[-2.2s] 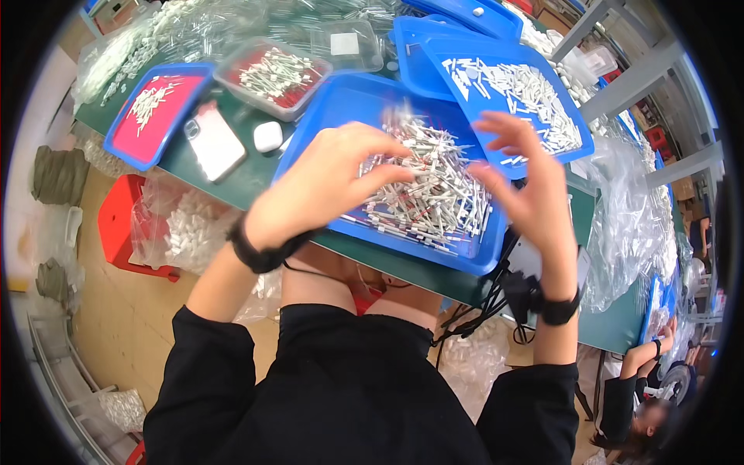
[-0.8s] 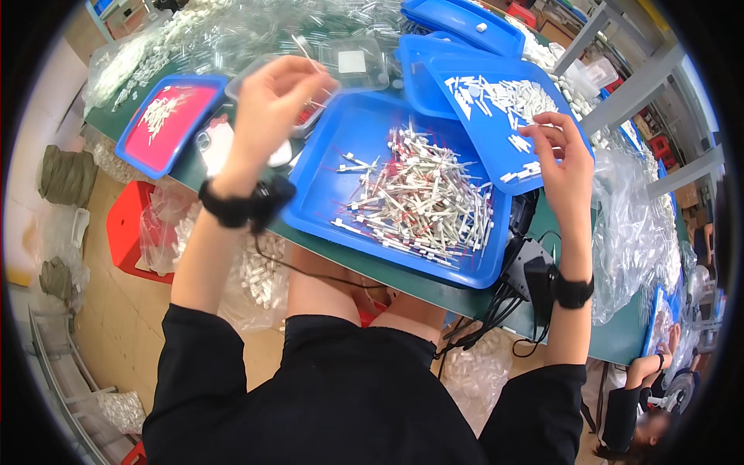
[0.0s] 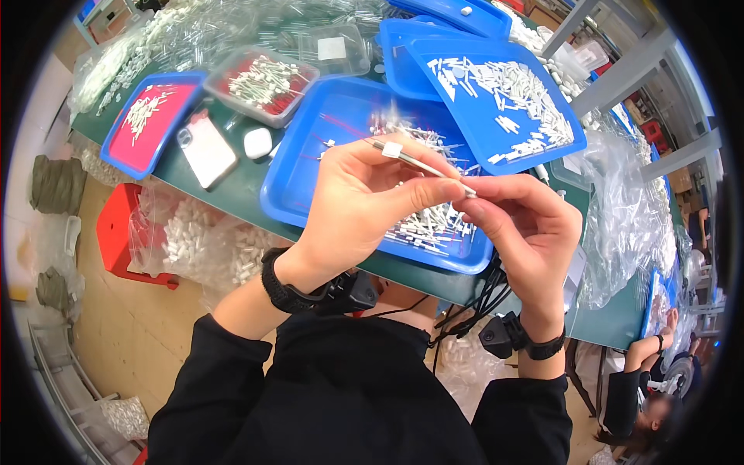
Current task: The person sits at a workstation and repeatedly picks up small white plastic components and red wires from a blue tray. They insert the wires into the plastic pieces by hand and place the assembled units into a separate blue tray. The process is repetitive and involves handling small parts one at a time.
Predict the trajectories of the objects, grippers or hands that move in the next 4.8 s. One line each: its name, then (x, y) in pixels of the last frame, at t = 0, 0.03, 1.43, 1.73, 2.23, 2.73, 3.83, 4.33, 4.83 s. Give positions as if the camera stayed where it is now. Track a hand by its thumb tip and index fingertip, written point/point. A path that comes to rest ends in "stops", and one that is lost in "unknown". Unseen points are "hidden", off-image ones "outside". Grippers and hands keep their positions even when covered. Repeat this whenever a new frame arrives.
white stem with red wire: (416, 163) (415, 163) (434, 211) (430, 212) (423, 203) (366, 148) hidden hidden hidden
small white plastic sleeve: (471, 194) (470, 194) (463, 215) (446, 213) (433, 208) hidden hidden hidden hidden
white stem with red wire: hidden hidden hidden hidden hidden hidden (241, 39) (361, 170) (446, 189)
small white plastic sleeve: hidden hidden hidden hidden hidden hidden (510, 123) (457, 197) (464, 198)
left hand: (447, 191)/(447, 172) (450, 196)/(449, 176) (410, 212)/(424, 202) (409, 213)/(423, 203) (407, 206)/(416, 192) (370, 153)/(369, 145) (249, 49)/(246, 37) (366, 182)/(361, 159) (403, 210)/(433, 185)
right hand: (466, 206)/(466, 183) (466, 207)/(467, 185) (472, 220)/(467, 194) (464, 213)/(463, 204) (439, 216)/(435, 191) (411, 156)/(418, 117) (517, 126)/(523, 124) (453, 212)/(453, 180) (470, 210)/(469, 184)

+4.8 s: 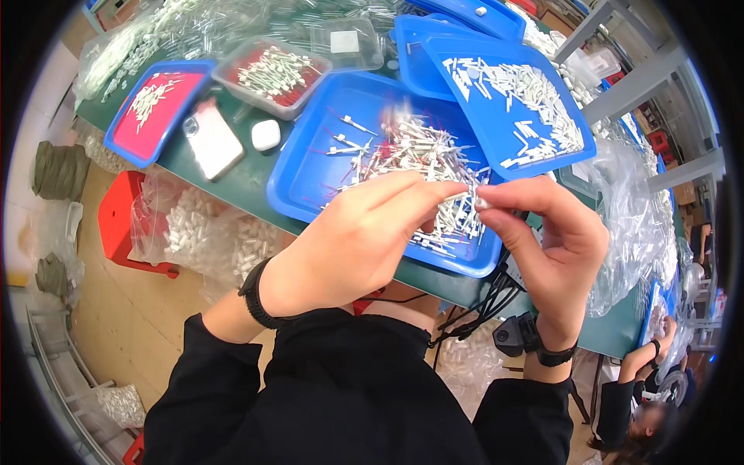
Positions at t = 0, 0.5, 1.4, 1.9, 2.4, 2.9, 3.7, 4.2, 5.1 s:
white stem with red wire: (463, 193) (455, 206) (441, 228) hidden hidden hidden hidden hidden hidden
small white plastic sleeve: (481, 203) (470, 214) (452, 232) hidden hidden hidden hidden hidden hidden
white stem with red wire: hidden hidden hidden hidden hidden (306, 46) (414, 166) (415, 177) (427, 223)
small white plastic sleeve: hidden hidden hidden hidden hidden (528, 101) (462, 199) (452, 199) (438, 221)
left hand: (418, 211)/(450, 188) (424, 223)/(466, 194) (421, 231)/(434, 217) (387, 171)/(391, 171) (295, 86)/(305, 82) (292, 38)/(303, 28) (393, 152)/(392, 138) (422, 184)/(413, 168) (398, 216)/(416, 207)
right hand: (486, 216)/(488, 190) (479, 220)/(480, 208) (459, 238)/(465, 223) (425, 190)/(426, 149) (514, 129)/(511, 118) (538, 106)/(536, 97) (460, 209)/(458, 187) (454, 211)/(448, 192) (445, 226)/(449, 214)

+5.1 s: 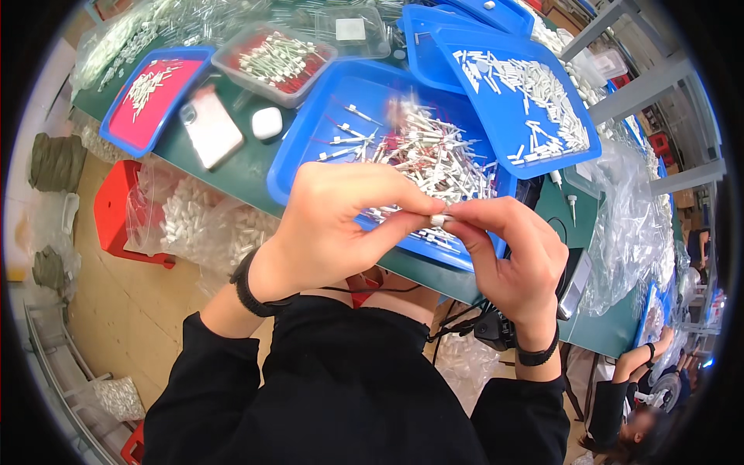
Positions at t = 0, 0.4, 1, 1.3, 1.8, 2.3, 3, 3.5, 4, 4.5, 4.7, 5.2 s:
white stem with red wire: (437, 220) (414, 166) (402, 103) hidden hidden hidden hidden hidden hidden hidden hidden hidden
small white plastic sleeve: (449, 217) (424, 175) (413, 100) hidden hidden hidden hidden hidden hidden hidden hidden hidden
white stem with red wire: hidden hidden hidden hidden (283, 16) (388, 150) (435, 188) (441, 206) (406, 126) hidden hidden hidden
small white plastic sleeve: hidden hidden hidden hidden hidden (476, 177) (458, 202) (451, 209) (417, 130) hidden hidden hidden
left hand: (407, 211)/(427, 203) (400, 174)/(408, 166) (338, 86)/(339, 77) (289, 63)/(296, 60) (292, 22)/(296, 6) (373, 143)/(365, 139) (431, 194)/(424, 183) (419, 203)/(432, 195) (402, 139)/(405, 129) (277, 62)/(289, 55) (279, 59)/(285, 55) (264, 26)/(269, 15)
right hand: (456, 223)/(462, 211) (436, 189)/(435, 171) (425, 108)/(426, 103) (428, 102)/(440, 97) (503, 89)/(503, 88) (479, 187)/(475, 167) (467, 210)/(465, 190) (459, 212)/(462, 199) (432, 145)/(428, 128) (486, 86)/(488, 83) (527, 127)/(527, 118) (530, 127)/(532, 121)

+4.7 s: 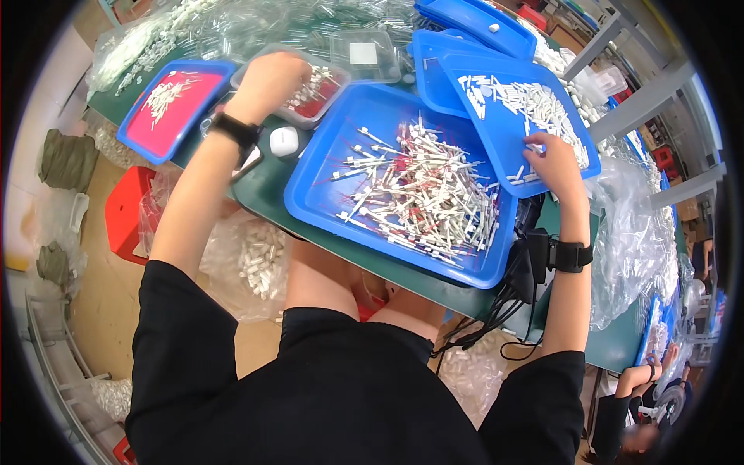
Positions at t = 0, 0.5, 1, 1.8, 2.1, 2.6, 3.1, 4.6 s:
white stem with red wire: hidden hidden (381, 112) (450, 212) (450, 214) (450, 216) hidden hidden
small white plastic sleeve: hidden hidden (546, 150) (478, 221) (470, 218) (475, 223) hidden hidden
left hand: (297, 80)/(302, 77) (284, 47)/(289, 38) (369, 106)/(386, 86) (446, 217)/(454, 198) (433, 220)/(448, 206) (435, 219)/(447, 206) (444, 129)/(439, 127) (408, 182)/(420, 168)
right hand: (528, 148)/(529, 139) (531, 148)/(534, 142) (552, 148)/(554, 145) (481, 228)/(481, 213) (481, 223)/(482, 215) (465, 229)/(471, 212) (466, 173)/(469, 162) (528, 159)/(530, 153)

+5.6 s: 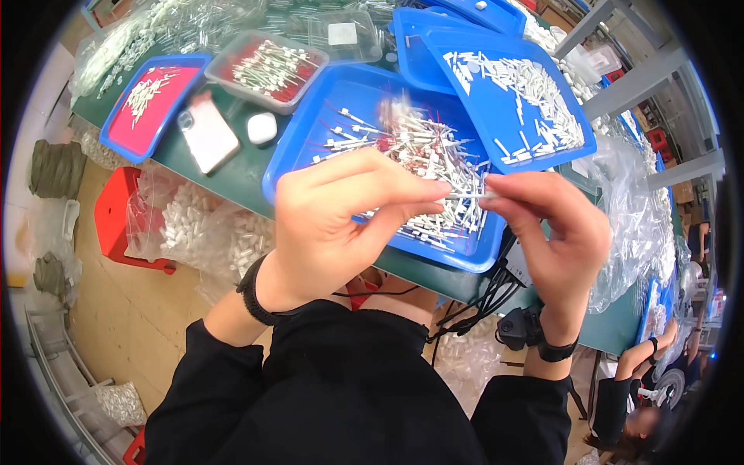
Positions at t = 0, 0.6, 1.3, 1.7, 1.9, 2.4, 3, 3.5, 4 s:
white stem with red wire: (456, 195) (437, 200) hidden hidden hidden hidden hidden hidden hidden
small white plastic sleeve: (489, 196) (446, 200) hidden hidden hidden hidden hidden hidden hidden
white stem with red wire: hidden hidden hidden hidden (279, 25) (467, 166) (475, 194) (474, 198) (451, 204)
small white plastic sleeve: hidden hidden hidden (513, 117) (541, 103) (523, 167) (536, 197) (529, 206) (510, 211)
left hand: (412, 194)/(438, 183) (407, 196)/(429, 185) (276, 61)/(291, 50) (283, 47)/(281, 43) (279, 29)/(283, 13) (422, 185)/(451, 159) (426, 197)/(467, 176) (421, 205)/(457, 182) (422, 203)/(440, 191)
right hand: (500, 200)/(500, 181) (455, 209)/(459, 196) (525, 124)/(528, 115) (525, 125)/(524, 119) (538, 109)/(541, 102) (525, 178)/(516, 158) (537, 207)/(532, 183) (531, 214)/(518, 197) (514, 214)/(514, 200)

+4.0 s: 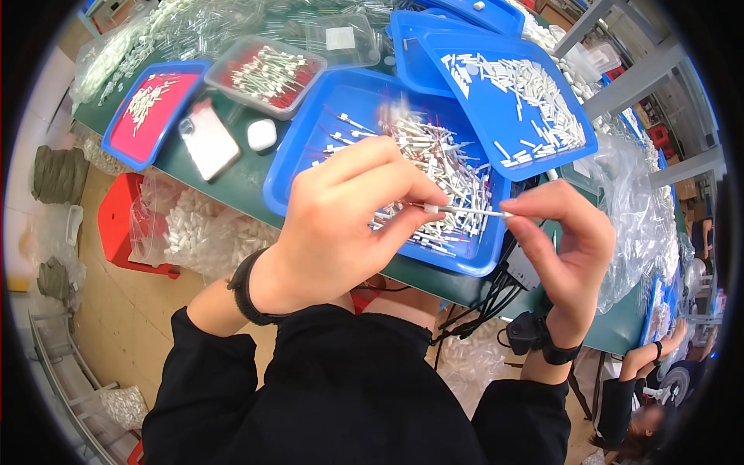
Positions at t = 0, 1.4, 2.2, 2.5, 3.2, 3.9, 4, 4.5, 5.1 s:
white stem with red wire: hidden hidden hidden (261, 33) (444, 179) (438, 196) (432, 185) hidden hidden
small white plastic sleeve: hidden hidden hidden (520, 98) (478, 199) (446, 203) (442, 197) hidden hidden
left hand: (419, 208)/(436, 197) (323, 82)/(322, 67) (287, 61)/(283, 55) (270, 31)/(261, 25) (417, 170)/(422, 154) (420, 200)/(429, 186) (414, 191)/(423, 176) (297, 71)/(306, 65) (305, 45)/(309, 29)
right hand: (512, 218)/(512, 204) (510, 113)/(515, 89) (500, 117)/(502, 113) (519, 104)/(518, 98) (477, 210)/(479, 187) (440, 207)/(450, 192) (430, 200)/(443, 187) (508, 109)/(513, 94) (496, 139)/(495, 125)

